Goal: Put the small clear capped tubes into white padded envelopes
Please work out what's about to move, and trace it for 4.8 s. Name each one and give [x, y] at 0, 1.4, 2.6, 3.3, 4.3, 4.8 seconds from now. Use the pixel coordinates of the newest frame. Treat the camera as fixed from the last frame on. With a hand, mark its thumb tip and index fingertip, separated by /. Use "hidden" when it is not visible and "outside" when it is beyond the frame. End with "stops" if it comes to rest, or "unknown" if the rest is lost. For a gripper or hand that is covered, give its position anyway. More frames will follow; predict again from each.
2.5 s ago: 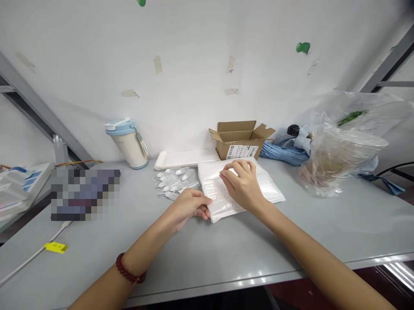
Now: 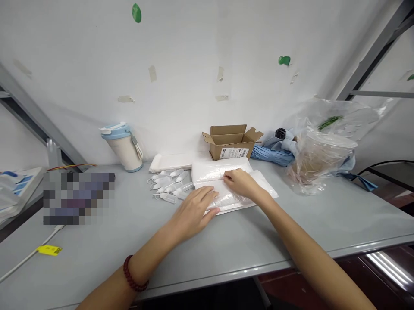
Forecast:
left hand: [217, 210]/[220, 196] [221, 208]/[226, 194] [198, 175]/[196, 171] [206, 189]/[201, 197] [197, 172]/[197, 177] [196, 184]/[190, 196]
right hand: [226, 178]/[227, 186] [224, 173]/[225, 178] [228, 166]/[229, 164] [226, 168]/[225, 164] [244, 162]/[241, 166] [251, 162]/[255, 165]

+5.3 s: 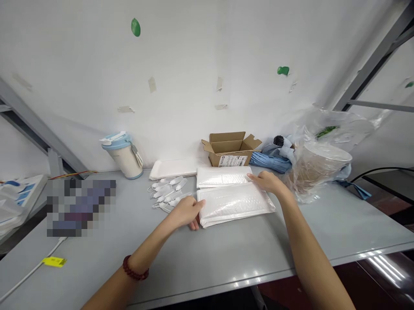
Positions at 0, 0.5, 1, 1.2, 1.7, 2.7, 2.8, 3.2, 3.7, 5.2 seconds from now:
white padded envelope: [234, 201] [235, 201] [218, 211] stops
white padded envelope: [180, 168] [180, 168] [182, 167] [181, 167] [178, 161] [212, 178] [210, 178] [233, 199] [234, 193] [239, 194]
small clear capped tube: hidden hidden hidden hidden hidden hidden hidden hidden [178, 189] [197, 188]
left hand: [208, 201]/[201, 219] [210, 202]/[204, 219] [179, 173]/[179, 176] [180, 173]/[181, 174] [174, 164]/[178, 164] [175, 179]/[174, 176] [172, 178]/[171, 177] [198, 193]/[201, 193] [185, 185]/[186, 192] [198, 189]/[203, 186]
right hand: [247, 175]/[257, 186] [248, 174]/[250, 174] [229, 177]/[229, 173] [220, 186]/[218, 182] [221, 186]/[219, 183] [223, 187]/[212, 179] [223, 188]/[212, 180] [210, 212]/[204, 183] [215, 202]/[210, 177] [213, 193]/[213, 180]

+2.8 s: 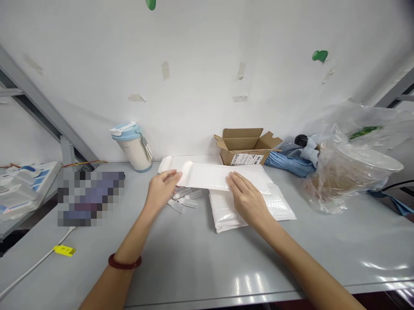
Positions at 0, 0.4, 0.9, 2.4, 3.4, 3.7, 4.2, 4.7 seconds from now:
white padded envelope: [223, 177] [249, 203] [249, 196] [256, 197] stops
small clear capped tube: hidden hidden [189, 187] [210, 187] hidden hidden hidden hidden
small clear capped tube: hidden hidden hidden hidden [194, 176] [203, 179] [206, 185] [204, 185]
left hand: [183, 174]/[182, 173] [212, 193]/[214, 193] [197, 183]/[197, 191] [211, 188]/[216, 186] [195, 179]/[194, 174] [201, 183]/[204, 178] [206, 187]/[207, 186] [204, 184]/[202, 182]
right hand: [239, 189]/[225, 179] [222, 214]/[217, 182] [228, 204]/[225, 176] [227, 194]/[226, 180] [227, 193]/[227, 178] [226, 193]/[226, 178] [225, 195]/[225, 181] [225, 196]/[224, 182]

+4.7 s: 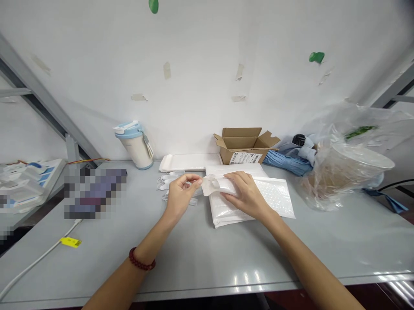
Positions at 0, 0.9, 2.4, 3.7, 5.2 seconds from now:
white padded envelope: [249, 192] [245, 194] [236, 179] [229, 185] [232, 188]
small clear capped tube: [202, 181] [205, 191] hidden hidden hidden
small clear capped tube: hidden hidden [176, 172] [198, 192] hidden
left hand: [203, 180]/[201, 179] [209, 192]/[206, 190] [174, 173]/[172, 176] [204, 195]/[201, 197] [204, 190]/[205, 190]
right hand: [223, 191]/[222, 179] [221, 198]/[218, 182] [234, 184]/[231, 170] [232, 193]/[223, 176] [230, 190]/[212, 184]

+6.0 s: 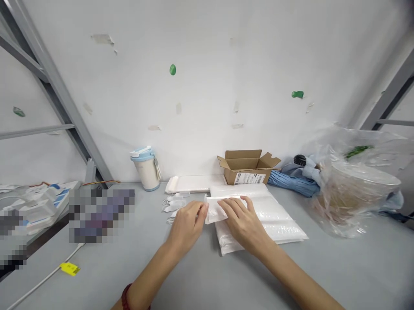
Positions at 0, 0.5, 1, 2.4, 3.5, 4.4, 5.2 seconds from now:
white padded envelope: [246, 208] [245, 207] [249, 207] [250, 193] stops
left hand: [207, 205]/[208, 215] [203, 216]/[214, 209] [210, 207]/[216, 206] [217, 187]/[217, 195] [215, 191]/[217, 195] [217, 190]/[216, 193] [193, 187]/[195, 191]
right hand: [231, 211]/[219, 203] [227, 212]/[220, 215] [229, 207]/[221, 200] [246, 200]/[238, 190] [248, 199]/[239, 186] [238, 201]/[234, 190] [233, 206]/[229, 196]

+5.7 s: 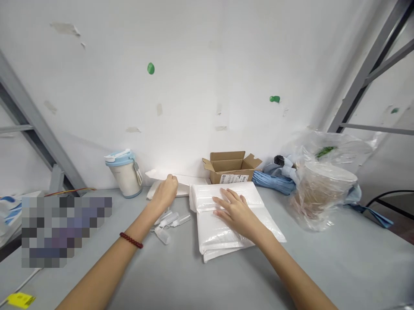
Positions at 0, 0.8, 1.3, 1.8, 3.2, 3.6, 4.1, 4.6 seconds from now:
white padded envelope: [179, 179] [169, 182] [206, 197] [207, 203] [226, 207] [228, 206] [225, 210] [225, 207]
small clear capped tube: [181, 220] [181, 220] hidden hidden [180, 219] [178, 215] [185, 207] hidden
left hand: [173, 181]/[175, 183] [162, 195]/[166, 187] [184, 210]/[188, 202] [180, 202]/[181, 206] [180, 221]/[180, 220] [176, 219]/[177, 222] [185, 211]/[190, 207] [161, 228]/[171, 224]
right hand: [216, 208]/[213, 198] [216, 203]/[212, 183] [224, 207]/[205, 196] [214, 215]/[202, 195] [219, 208]/[212, 194] [218, 208]/[214, 193] [217, 215]/[207, 201] [217, 211]/[210, 196]

